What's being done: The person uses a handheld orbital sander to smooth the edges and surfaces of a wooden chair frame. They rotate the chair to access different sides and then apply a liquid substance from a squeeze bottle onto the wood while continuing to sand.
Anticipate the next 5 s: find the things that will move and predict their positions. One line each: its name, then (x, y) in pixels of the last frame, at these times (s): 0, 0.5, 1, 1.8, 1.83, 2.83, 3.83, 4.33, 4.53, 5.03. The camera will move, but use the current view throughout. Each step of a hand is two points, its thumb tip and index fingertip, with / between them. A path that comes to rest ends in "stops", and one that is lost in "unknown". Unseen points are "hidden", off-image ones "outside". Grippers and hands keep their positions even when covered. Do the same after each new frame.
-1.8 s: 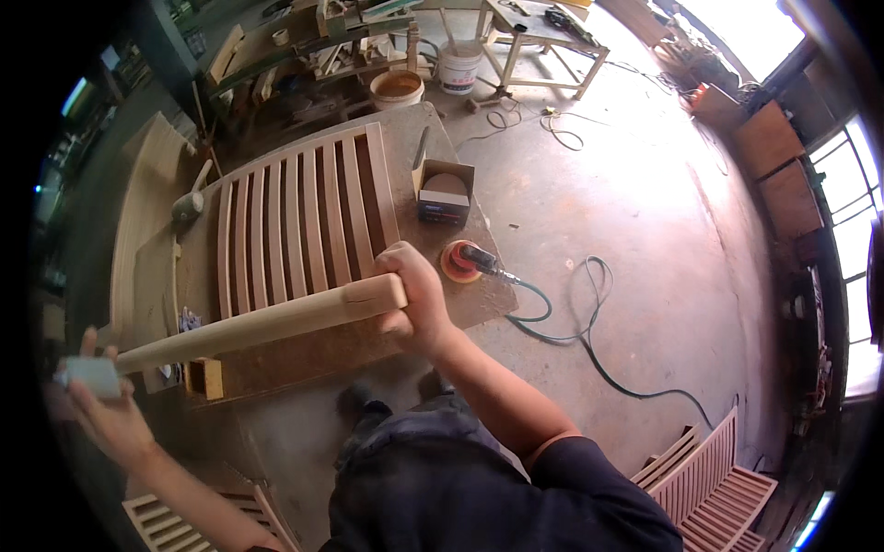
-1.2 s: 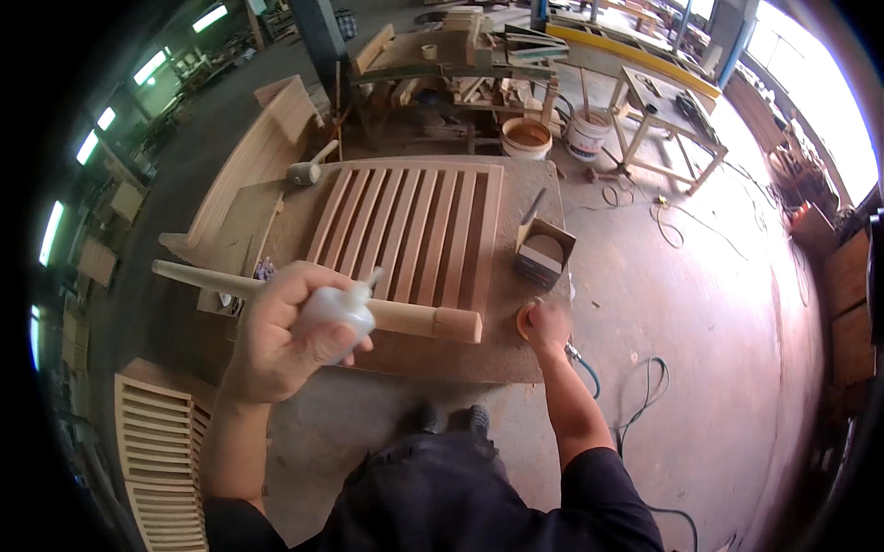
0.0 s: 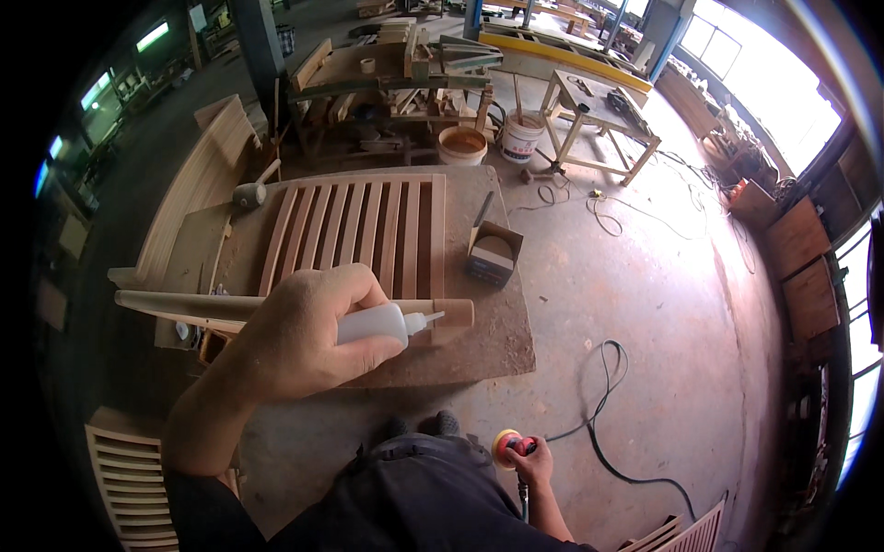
white squeeze bottle: (376, 327) (378, 321) (377, 321) (373, 322) (372, 322) (369, 322) (350, 268) (337, 267) (324, 261) (321, 258)
red and yellow orbital sander: (514, 448) (510, 447) (509, 450) (511, 451) (511, 451) (511, 450) (524, 327) (504, 274) (484, 273) (481, 297)
left hand: (391, 346)/(372, 319) (399, 346)/(376, 317) (400, 346)/(377, 318) (393, 342)/(373, 320) (394, 343)/(372, 321) (388, 340)/(371, 321) (343, 280)/(326, 252) (338, 264)/(311, 245) (327, 251)/(301, 234) (320, 256)/(300, 239)
right hand: (506, 452)/(529, 441) (502, 452)/(525, 442) (503, 454)/(525, 444) (505, 456)/(528, 445) (505, 456)/(528, 445) (504, 454)/(528, 444) (492, 358)/(513, 358) (452, 276)/(475, 244) (429, 277)/(448, 265) (446, 322)/(452, 256)

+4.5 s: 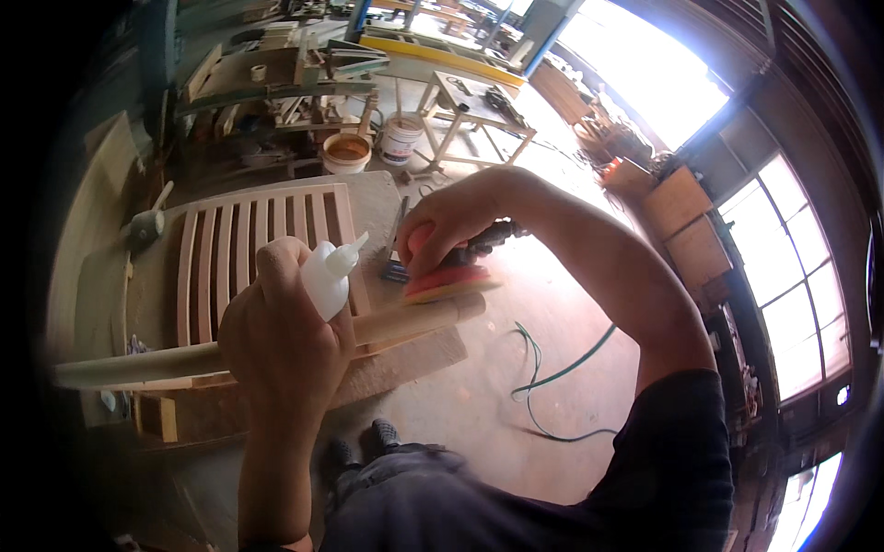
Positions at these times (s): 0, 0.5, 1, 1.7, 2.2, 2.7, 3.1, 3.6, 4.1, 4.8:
white squeeze bottle: (327, 279) (326, 275) (371, 280) (323, 275) (320, 270) (315, 266) (261, 268) (389, 329) stops
red and yellow orbital sander: (445, 272) (463, 292) (470, 336) (452, 273) (439, 273) (462, 320) (417, 396) (461, 415) (452, 421) (452, 423)
slatted wooden chair frame: (214, 362) (215, 361) (228, 367) (212, 365) (211, 364) (213, 371) (307, 351) (220, 361) stops
left hand: (323, 268)/(302, 252) (317, 275)/(306, 257) (354, 301)/(337, 272) (323, 275)/(308, 251) (312, 271)/(298, 244) (325, 270)/(302, 245) (303, 271)/(288, 259) (431, 340)/(393, 333) (426, 339)/(389, 343) (419, 338)/(385, 342)
right hand: (414, 281)/(416, 269) (459, 316)/(455, 257) (435, 352)/(473, 357) (444, 299)/(434, 246) (407, 287)/(407, 271) (455, 369)/(451, 344) (415, 412)/(426, 380) (459, 424)/(471, 398) (450, 430)/(460, 404) (450, 434)/(460, 408)

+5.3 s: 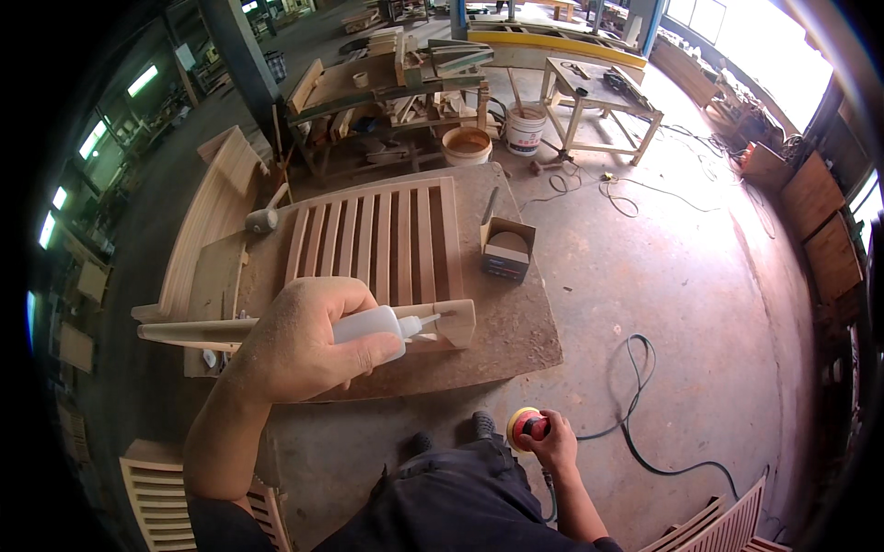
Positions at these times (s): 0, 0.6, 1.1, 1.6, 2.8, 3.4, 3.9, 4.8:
white squeeze bottle: (370, 331) (380, 324) (338, 286) (332, 290) (340, 291) (349, 289) (343, 284) (352, 283)
red and yellow orbital sander: (528, 428) (539, 404) (545, 395) (502, 326) (459, 308) (474, 297) (485, 272) (492, 325)
left hand: (401, 344)/(376, 343) (401, 338)/(382, 335) (351, 298)/(348, 275) (339, 291)/(309, 265) (344, 293)/(307, 263) (351, 292)/(314, 261) (343, 288)/(301, 252) (355, 291)/(317, 266)
right hand: (523, 440)/(544, 414) (529, 418)/(562, 392) (527, 410)/(573, 389) (492, 354)/(507, 343) (456, 343)/(462, 291) (460, 318)/(481, 256) (448, 280)/(464, 264) (478, 360)/(489, 343)

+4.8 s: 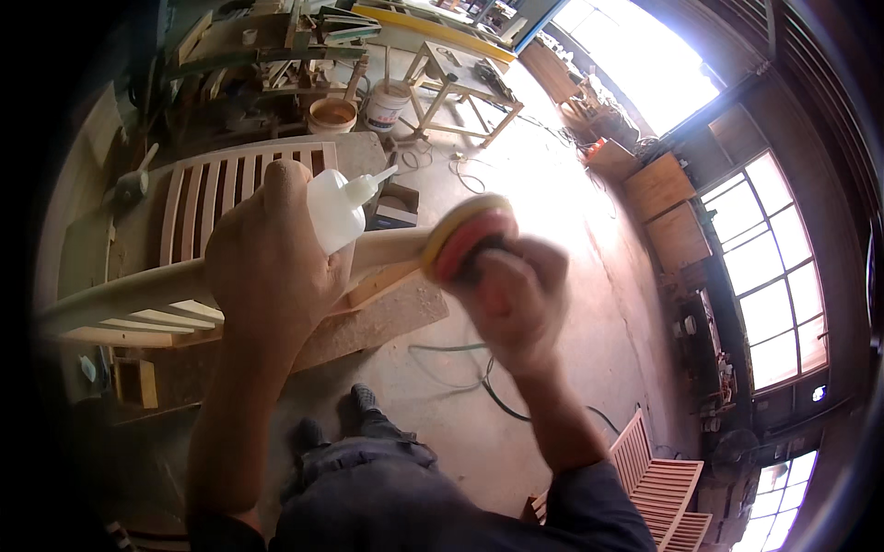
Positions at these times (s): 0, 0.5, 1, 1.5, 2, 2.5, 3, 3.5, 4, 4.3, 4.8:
white squeeze bottle: (336, 210) (307, 213) (285, 213) (275, 199) (242, 191) (291, 197) (373, 231) (321, 165) (349, 173) (350, 175) (341, 172)
red and yellow orbital sander: (472, 247) (440, 205) (438, 217) (438, 252) (385, 329) (454, 316) (453, 325) (503, 238) (505, 242) (513, 244) (496, 235)
slatted wooden chair frame: (203, 291) (191, 284) (181, 288) (315, 275) (290, 273) (333, 265) (239, 273) (336, 263) (222, 283) (225, 277) (218, 272)
left hand: (328, 222)/(304, 186) (310, 213)/(280, 182) (289, 217)/(260, 184) (283, 210)/(270, 172) (266, 194)/(246, 179) (345, 195)/(333, 206) (399, 248)/(377, 219) (325, 173)/(304, 172) (333, 190)/(318, 182) stops
right hand: (451, 284)/(479, 259) (414, 217)/(415, 198) (409, 226)/(408, 190) (421, 296)/(427, 282) (382, 355)/(389, 329) (450, 326)/(471, 299) (447, 336)/(472, 306) (505, 278)/(514, 254) (512, 279)/(513, 261) (515, 265)/(517, 244) (506, 260)/(493, 214)

